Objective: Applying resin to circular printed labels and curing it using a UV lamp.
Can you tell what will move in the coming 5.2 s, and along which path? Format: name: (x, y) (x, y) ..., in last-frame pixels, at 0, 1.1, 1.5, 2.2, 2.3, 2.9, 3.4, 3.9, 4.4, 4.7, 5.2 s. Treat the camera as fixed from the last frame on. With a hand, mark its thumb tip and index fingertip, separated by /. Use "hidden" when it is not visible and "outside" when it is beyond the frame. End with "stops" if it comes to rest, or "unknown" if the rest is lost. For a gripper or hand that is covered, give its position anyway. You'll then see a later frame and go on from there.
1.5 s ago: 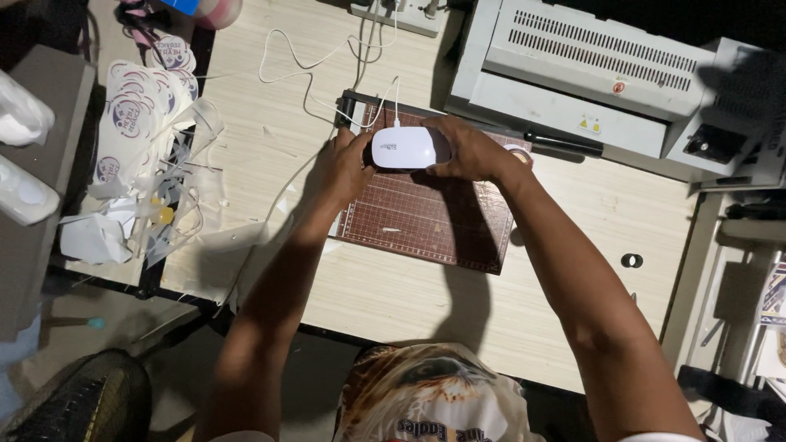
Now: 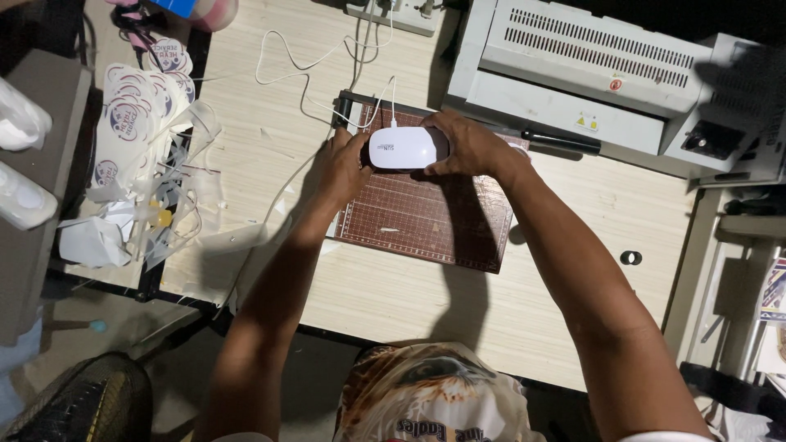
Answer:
left hand: (371, 174)/(366, 138) (371, 175)/(367, 139) (370, 174)/(367, 140) (371, 171)/(368, 142) (371, 174)/(368, 143) (369, 171)/(366, 135) (368, 173)/(365, 136) (371, 176)/(363, 138) (387, 227)/(389, 213) (445, 270)/(447, 258) (514, 283)/(528, 275)
right hand: (429, 177)/(425, 126) (428, 179)/(424, 128) (430, 178)/(425, 128) (428, 180)/(425, 127) (428, 180)/(425, 127) (428, 179)/(423, 128) (428, 179)/(422, 124) (441, 169)/(445, 114) (499, 261)/(507, 269) (500, 278)/(499, 285) (543, 289)/(520, 280)

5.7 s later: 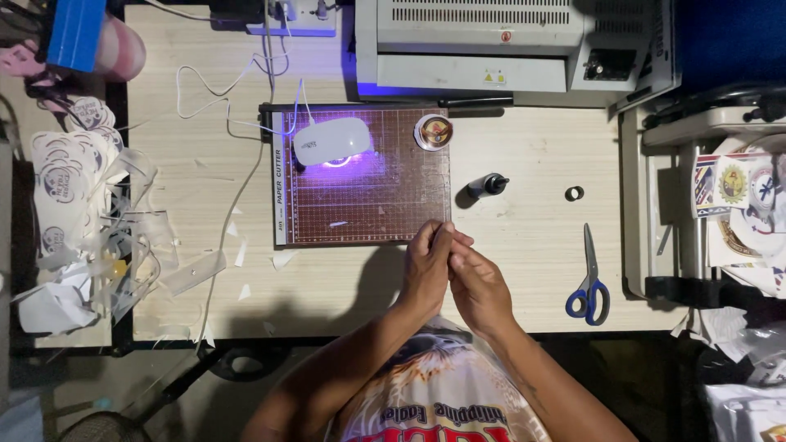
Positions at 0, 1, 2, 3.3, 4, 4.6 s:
round printed label with gold and brown emblem: (435, 130) (432, 138) (431, 140) (443, 237) (442, 245) (434, 233)
left hand: (449, 226)/(459, 241) (423, 240)/(431, 238) (402, 231)/(410, 226) (418, 240)/(428, 239) (414, 247)/(423, 248) (410, 230)/(417, 235)
right hand: (460, 258)/(442, 242) (433, 133)/(448, 114) (438, 138)/(446, 138) (448, 240)/(442, 226) (462, 229)/(452, 237) (459, 234)/(454, 227)

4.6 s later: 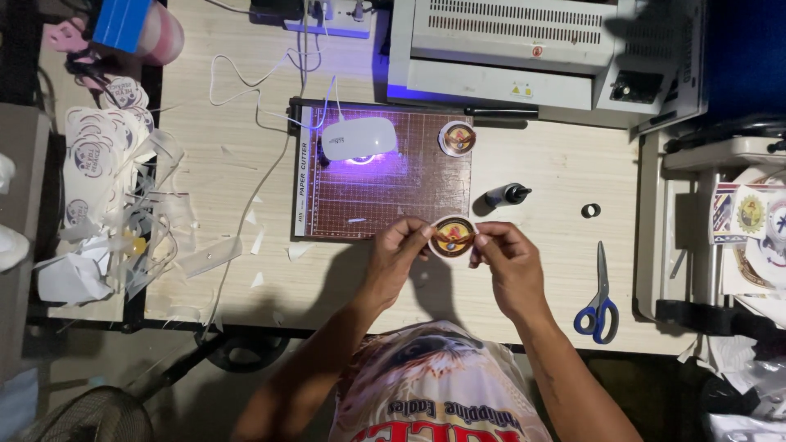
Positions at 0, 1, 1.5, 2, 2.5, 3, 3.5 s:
round printed label with gold and brown emblem: (452, 237) (460, 237) (457, 245) (456, 256) (455, 241) (446, 231) (447, 240)
left hand: (430, 231)/(436, 237) (442, 244)/(444, 248) (439, 236)/(443, 236) (437, 237)/(442, 241) (426, 228)/(431, 233) (418, 227)/(424, 229) (432, 231)/(436, 236)
right hand: (478, 238)/(473, 231) (487, 229)/(476, 234) (481, 233)/(473, 239) (476, 232)/(472, 240) (482, 227)/(473, 235) (492, 225)/(467, 237) (471, 238)/(466, 238)

